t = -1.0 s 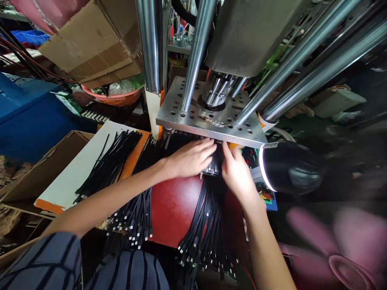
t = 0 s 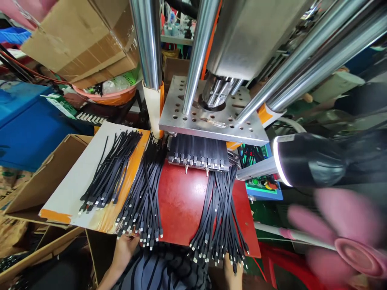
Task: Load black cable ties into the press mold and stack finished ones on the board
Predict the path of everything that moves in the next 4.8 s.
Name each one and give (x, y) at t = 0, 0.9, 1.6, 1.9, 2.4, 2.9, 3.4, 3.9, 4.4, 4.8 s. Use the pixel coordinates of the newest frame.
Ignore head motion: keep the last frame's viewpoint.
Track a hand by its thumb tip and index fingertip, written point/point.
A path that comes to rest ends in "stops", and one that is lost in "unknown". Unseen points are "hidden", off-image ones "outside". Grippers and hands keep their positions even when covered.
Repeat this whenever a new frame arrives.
single black cable tie: hidden hidden hidden hidden (204, 229) (206, 227) (206, 226) (216, 262) (230, 238) (239, 222)
left hand: (146, 230)/(142, 246) (141, 254)/(143, 248) outside/(155, 283) outside/(188, 261) (189, 258)/(204, 232) (188, 265)/(206, 232) (191, 266)/(208, 231) (191, 283)/(209, 229) (190, 282)/(206, 224) (191, 273)/(207, 226)
right hand: (222, 245)/(223, 255) (214, 252)/(212, 244) (217, 217)/(217, 215) (211, 267)/(210, 267) (201, 274)/(199, 269) (198, 270)/(195, 281) (202, 265)/(197, 282) outside unknown

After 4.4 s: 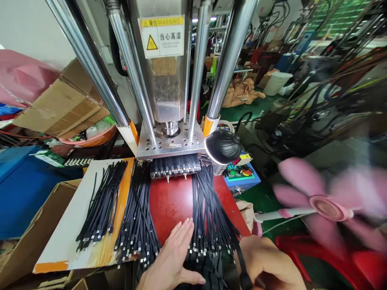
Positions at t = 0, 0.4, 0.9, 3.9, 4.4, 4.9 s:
single black cable tie: (216, 226) (221, 211) hidden hidden hidden hidden
left hand: (197, 289)/(195, 222) (196, 278)/(195, 223) (193, 263)/(197, 225) (135, 228)/(138, 227) (169, 249)/(168, 254) (159, 258)/(162, 260)

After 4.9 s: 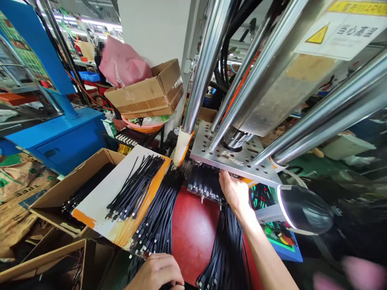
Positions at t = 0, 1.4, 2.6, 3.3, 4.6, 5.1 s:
batch of molded black cable ties: hidden (211, 271) (152, 220) (142, 180) stops
pair of black cable ties: hidden hidden hidden (172, 235) (212, 261) (203, 251)
left hand: (182, 284)/(180, 285) outside unknown

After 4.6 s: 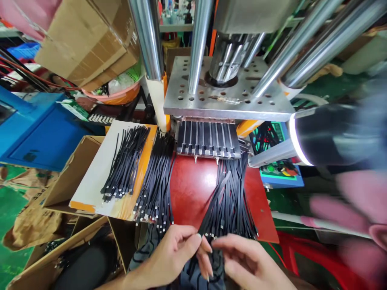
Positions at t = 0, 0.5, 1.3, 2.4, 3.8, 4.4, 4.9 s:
pair of black cable ties: (210, 216) (198, 212) (184, 201) (187, 169) (188, 133) (180, 136) (182, 134)
left hand: (202, 234)/(210, 253) (206, 198)/(206, 194) (194, 189)/(198, 191) (188, 131)/(188, 135) (191, 143)/(190, 130) (178, 131)/(178, 129) (168, 174)/(165, 182)

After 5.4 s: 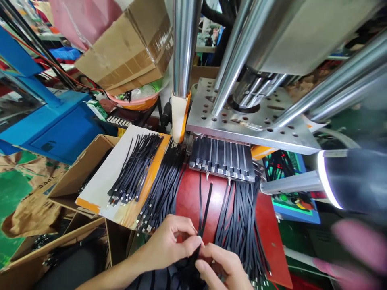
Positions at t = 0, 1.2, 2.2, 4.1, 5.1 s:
pair of black cable ties: (203, 213) (207, 228) (208, 154) (207, 156) (209, 151)
left hand: (201, 242)/(200, 253) (225, 221)/(217, 226) (202, 171)/(212, 167) (218, 134)/(215, 138) (165, 181)/(165, 186)
right hand: (193, 258)/(193, 263) (203, 229)/(208, 248) (214, 150)/(213, 157) (225, 132)/(219, 125) (249, 229)/(243, 235)

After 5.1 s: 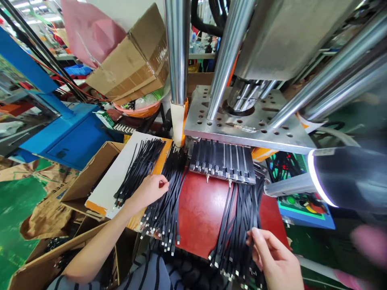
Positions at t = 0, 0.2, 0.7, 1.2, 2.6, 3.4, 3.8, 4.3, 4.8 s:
pair of black cable ties: (252, 219) (245, 221) (208, 213) (213, 226) (212, 208) (228, 160) (228, 160) (228, 160) (230, 163)
left hand: (168, 184)/(168, 189) (170, 187)/(168, 192) (208, 240)/(201, 250) (207, 265)/(202, 274) (222, 165)/(216, 170) (221, 181)/(227, 170) (229, 192)/(232, 172) (231, 190)/(233, 171) (232, 152)/(228, 148)
right hand: (251, 231)/(247, 239) (245, 234)/(241, 241) (201, 255)/(204, 275) (217, 228)/(220, 248) (208, 238)/(216, 255) (230, 150)/(231, 157) (231, 151)/(233, 157) (244, 167)/(231, 164) (238, 143)/(227, 135)

